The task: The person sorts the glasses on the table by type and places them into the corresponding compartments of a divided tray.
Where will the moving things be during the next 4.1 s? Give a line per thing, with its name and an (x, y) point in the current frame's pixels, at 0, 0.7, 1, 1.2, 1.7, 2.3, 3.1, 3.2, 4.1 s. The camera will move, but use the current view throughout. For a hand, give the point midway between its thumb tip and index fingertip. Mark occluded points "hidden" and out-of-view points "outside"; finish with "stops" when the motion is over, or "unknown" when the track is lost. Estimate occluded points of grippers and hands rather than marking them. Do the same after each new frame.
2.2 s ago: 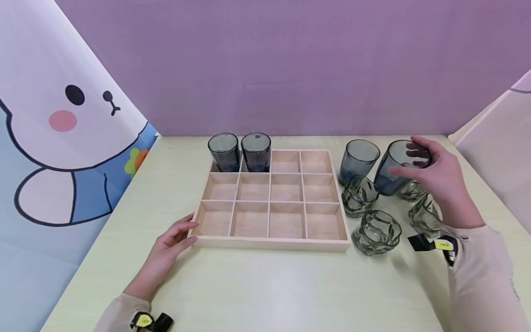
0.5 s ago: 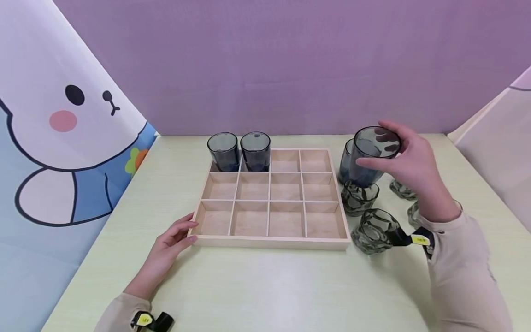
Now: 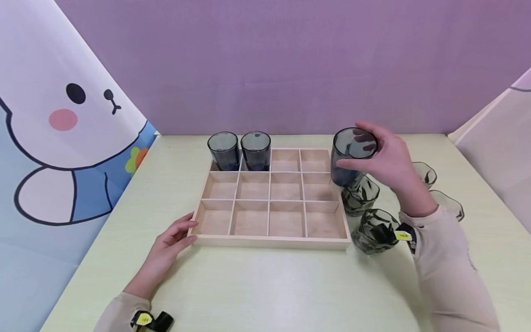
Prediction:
tall blue-gray glass: (353, 157) (327, 157) (319, 157) (314, 157) (305, 154) (298, 150) (290, 145) (289, 146) (288, 152)
right hand: (346, 141) (319, 144) (312, 144) (307, 144) (298, 141) (291, 135) (286, 128) (285, 130) (281, 141)

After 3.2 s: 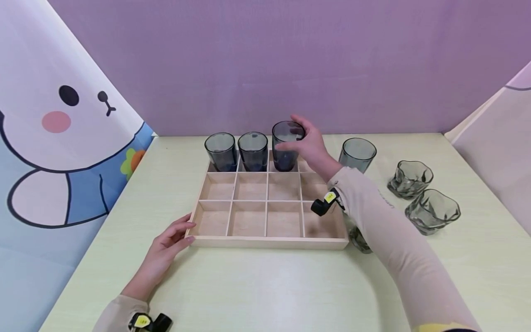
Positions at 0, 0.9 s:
right hand: (282, 130) (279, 141)

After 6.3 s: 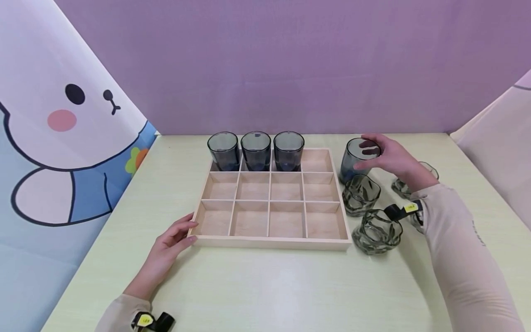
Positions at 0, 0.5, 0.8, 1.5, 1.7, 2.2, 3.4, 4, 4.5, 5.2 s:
tall blue-gray glass: (358, 160) (359, 158) (358, 155) (360, 146) (360, 143) (351, 142) (330, 144) (323, 145) (321, 149) (321, 152)
right hand: (356, 149) (356, 146) (356, 142) (358, 131) (359, 129) (353, 128) (328, 131) (320, 132) (318, 138) (317, 143)

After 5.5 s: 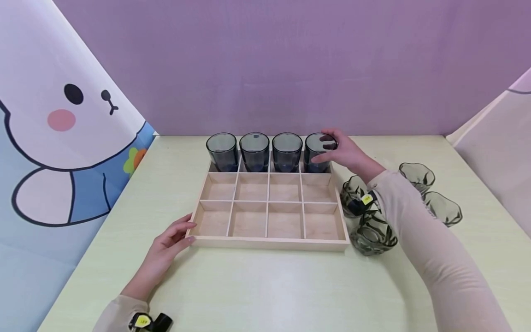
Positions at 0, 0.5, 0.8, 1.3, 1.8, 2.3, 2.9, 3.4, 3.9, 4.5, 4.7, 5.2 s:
right hand: (315, 144) (316, 144) (319, 143) (332, 142) (347, 153) (358, 168) (371, 183) (382, 205) (376, 226) (374, 229) (374, 230) (373, 235)

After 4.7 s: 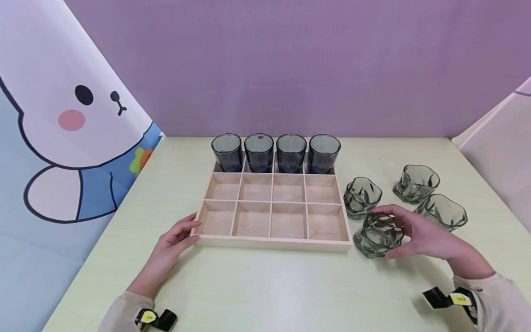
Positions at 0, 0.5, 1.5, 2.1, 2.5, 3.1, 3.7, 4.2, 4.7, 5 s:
short twisted gray-green glass: (379, 235) (379, 240) (378, 222) (359, 209) (344, 203) (325, 196) (303, 191) (282, 189) (260, 186) (248, 185)
right hand: (378, 232) (378, 237) (375, 220) (357, 204) (342, 198) (322, 191) (300, 186) (277, 184) (255, 181) (243, 179)

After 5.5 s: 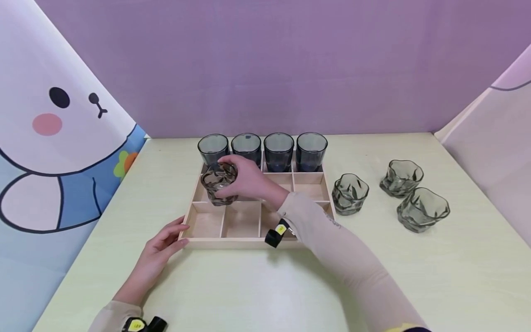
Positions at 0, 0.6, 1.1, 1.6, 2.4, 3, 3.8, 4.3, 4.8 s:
short twisted gray-green glass: (220, 184) (210, 180) (207, 180) (208, 182) (208, 186) stops
right hand: (214, 177) (205, 173) (201, 174) (202, 179) (203, 184) (205, 183) (217, 182) (231, 186) (249, 190)

